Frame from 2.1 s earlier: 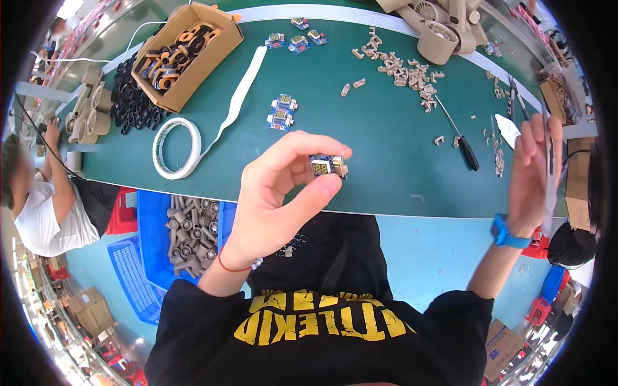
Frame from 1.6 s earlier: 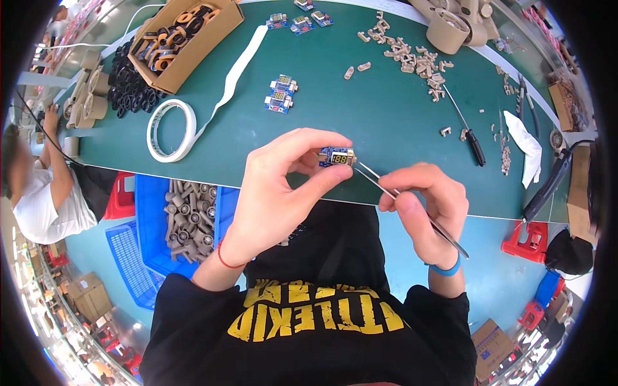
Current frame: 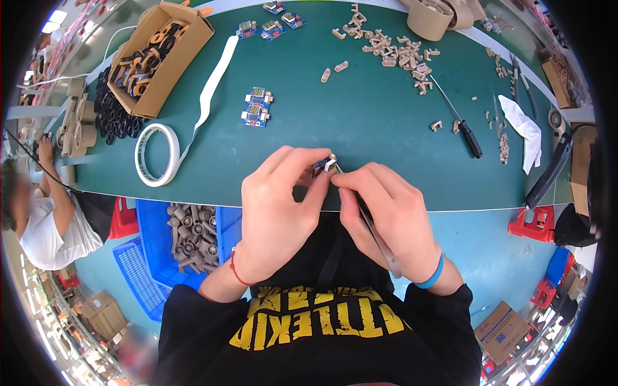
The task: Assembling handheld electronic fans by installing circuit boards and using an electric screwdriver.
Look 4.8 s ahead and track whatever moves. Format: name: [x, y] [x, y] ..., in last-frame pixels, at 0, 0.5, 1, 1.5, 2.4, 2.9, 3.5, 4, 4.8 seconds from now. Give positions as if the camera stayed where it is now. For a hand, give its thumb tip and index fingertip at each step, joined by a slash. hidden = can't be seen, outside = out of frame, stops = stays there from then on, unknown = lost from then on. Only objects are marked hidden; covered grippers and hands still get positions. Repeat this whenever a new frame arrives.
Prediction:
blue display circuit board: [324, 164] [329, 163] [271, 158] [237, 147] [242, 143] [244, 140] [225, 137] hidden hidden
metal tweezers: [370, 222] [355, 230] [395, 185] [366, 105] [307, 17] [282, 26] [472, 110] [466, 68] [469, 64]
small beige plastic clip: [436, 125] [436, 125] [436, 125] [436, 125] [436, 125] [436, 125] [436, 125] [436, 125] [421, 107]
left hand: [320, 174]/[327, 153] [320, 177]/[326, 156] [283, 168]/[278, 146] [246, 152]/[239, 136] [259, 150]/[243, 133] [255, 151]/[240, 133] [232, 149]/[224, 131] [266, 120]/[257, 91] [264, 126]/[251, 96]
right hand: [354, 194]/[343, 183] [344, 196]/[341, 187] [365, 170]/[367, 155] [358, 95]/[355, 85] [289, 19]/[283, 10] [270, 24]/[264, 5] [470, 105]/[462, 85] [486, 72]/[479, 57] [423, 116]/[422, 103]

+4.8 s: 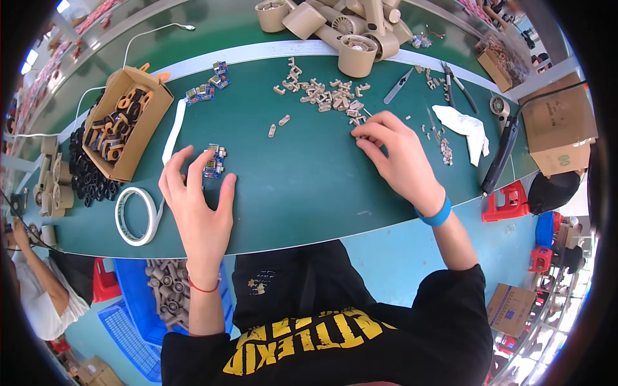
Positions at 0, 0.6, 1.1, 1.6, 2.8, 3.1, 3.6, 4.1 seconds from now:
beige handheld fan: hidden hidden [369, 22] [469, 71] [309, 234] [313, 241] [307, 240] [308, 272]
black electric screwdriver: [500, 154] [500, 154] [500, 154] hidden hidden hidden hidden [506, 143]
left hand: [227, 180]/[212, 155] [266, 150]/[265, 133] [306, 185]/[314, 156] [279, 253]/[264, 233] [288, 183]/[325, 181] [299, 197]/[330, 191] [294, 207]/[320, 199] [322, 282]/[325, 283]
right hand: [363, 145]/[360, 133] [419, 123]/[418, 117] [346, 52]/[359, 28] [461, 103]/[483, 67] [320, 257]/[335, 202] [316, 263]/[334, 207] [304, 268]/[326, 215] [499, 136]/[514, 139]

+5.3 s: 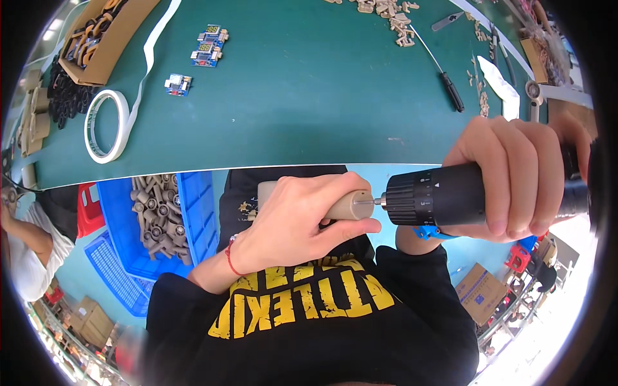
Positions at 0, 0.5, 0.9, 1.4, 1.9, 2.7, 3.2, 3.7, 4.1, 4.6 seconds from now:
beige handheld fan: [338, 206] [342, 193] [355, 165] [350, 190] [350, 207] [340, 171] [341, 161] [304, 195] [339, 165] [352, 128]
black electric screwdriver: [483, 193] [505, 158] [503, 111] [517, 154] [508, 181] [510, 122] [544, 120] [536, 107] [536, 127] [536, 127]
left hand: [376, 229]/[361, 198] [372, 218]/[364, 184] [390, 92]/[377, 80] [388, 211]/[394, 173] [383, 229]/[383, 189] [386, 136]/[381, 100] [379, 120]/[376, 92] [342, 145]/[354, 149] [417, 135]/[386, 161] [308, 166]/[326, 104]
right hand: [579, 205]/[580, 157] [585, 173]/[576, 139] [566, 172]/[556, 75] [585, 148]/[576, 109] [584, 196]/[584, 152] [571, 160]/[560, 89] [587, 160]/[566, 85] [539, 93]/[541, 102] [375, 174]/[389, 92] [388, 158]/[418, 118]

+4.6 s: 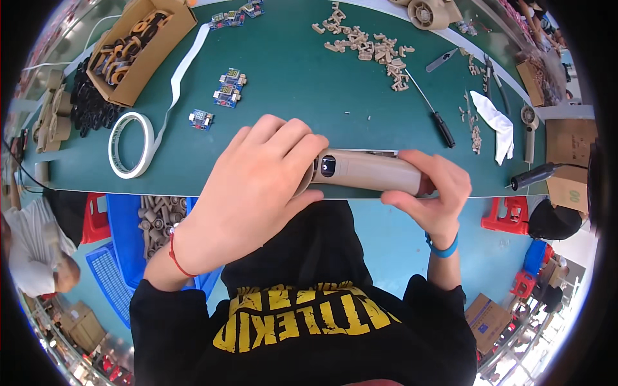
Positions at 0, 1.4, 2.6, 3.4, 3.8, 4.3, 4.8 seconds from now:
beige handheld fan: [348, 169] [344, 177] [349, 191] [343, 174] [347, 184] [332, 175] [335, 176]
beige fan handle cover: [372, 171] [421, 135] stops
right hand: [380, 195]/[408, 158] [397, 176]/[365, 158] [405, 185]/[359, 168] [380, 167]/[335, 151] [402, 192]/[362, 171] [399, 188]/[380, 172] [384, 203]/[386, 204]

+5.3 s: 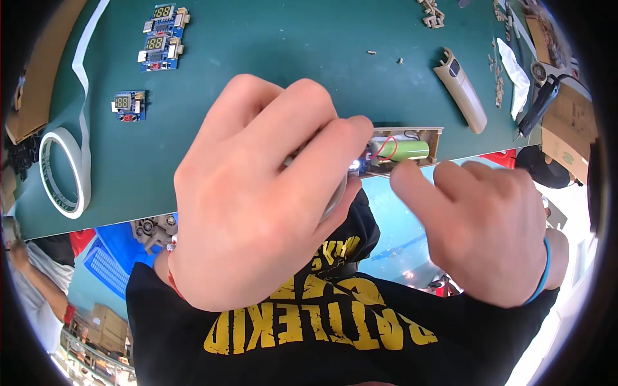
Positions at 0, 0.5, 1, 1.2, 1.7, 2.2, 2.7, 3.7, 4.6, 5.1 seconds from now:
beige handheld fan: [372, 154] [368, 155] [367, 143] [351, 122] [385, 154] [349, 132] [372, 117] [378, 164] [363, 163] [350, 160]
black-handled manual screwdriver: hidden hidden [500, 226] [504, 206] [552, 253] [503, 138] [498, 104] [443, 178] [494, 105] [505, 82]
left hand: [317, 173]/[360, 128] [320, 177]/[364, 131] [330, 164]/[377, 136] [315, 144]/[347, 115] [351, 163]/[358, 137] [300, 156]/[345, 113] [330, 156]/[371, 128] [315, 186]/[346, 140] [329, 185]/[351, 144] [317, 182]/[333, 140]
right hand: [438, 192]/[425, 184] [428, 183]/[422, 179] [511, 205]/[515, 145] [526, 203]/[514, 183] [551, 246]/[531, 212] [571, 172]/[550, 186] [558, 159]/[540, 174] [536, 256]/[527, 243] [577, 256]/[527, 245] [517, 97]/[506, 83]

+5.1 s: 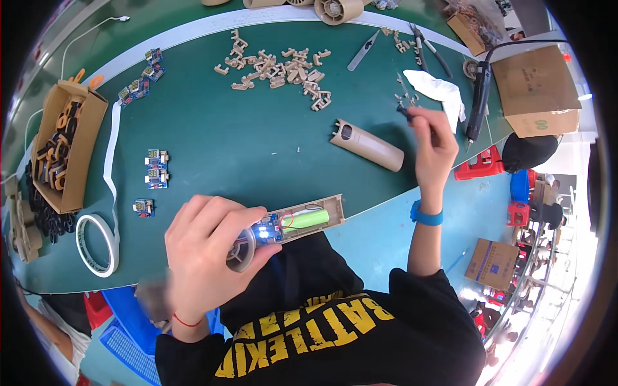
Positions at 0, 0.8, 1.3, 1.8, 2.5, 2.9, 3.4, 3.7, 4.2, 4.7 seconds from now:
beige handheld fan: [280, 226] [280, 226] [281, 225] [281, 225] [285, 230] [288, 226] [287, 226] [284, 229] [286, 220] [208, 254]
beige fan handle cover: [367, 146] [382, 157] [383, 150] [316, 215] [305, 219] [310, 219] [308, 219] [305, 222] [315, 239] [250, 275]
black-handled manual screwdriver: [405, 112] [379, 107] stops
left hand: [266, 246]/[259, 216] [267, 244]/[262, 218] [269, 243]/[265, 218] [276, 247]/[266, 202] [283, 250]/[268, 199] [272, 249]/[266, 211] [275, 246]/[268, 206] [282, 247]/[270, 200] [281, 255]/[141, 202] [233, 285]/[242, 217]
right hand: [427, 116]/[417, 109] [374, 133]/[361, 144] [381, 117]/[355, 120] [318, 234]/[291, 202] [301, 247]/[275, 216] [320, 217]/[319, 216] [315, 219]/[328, 222] [305, 225]/[330, 223] [317, 249]/[313, 240] [315, 249]/[304, 250]

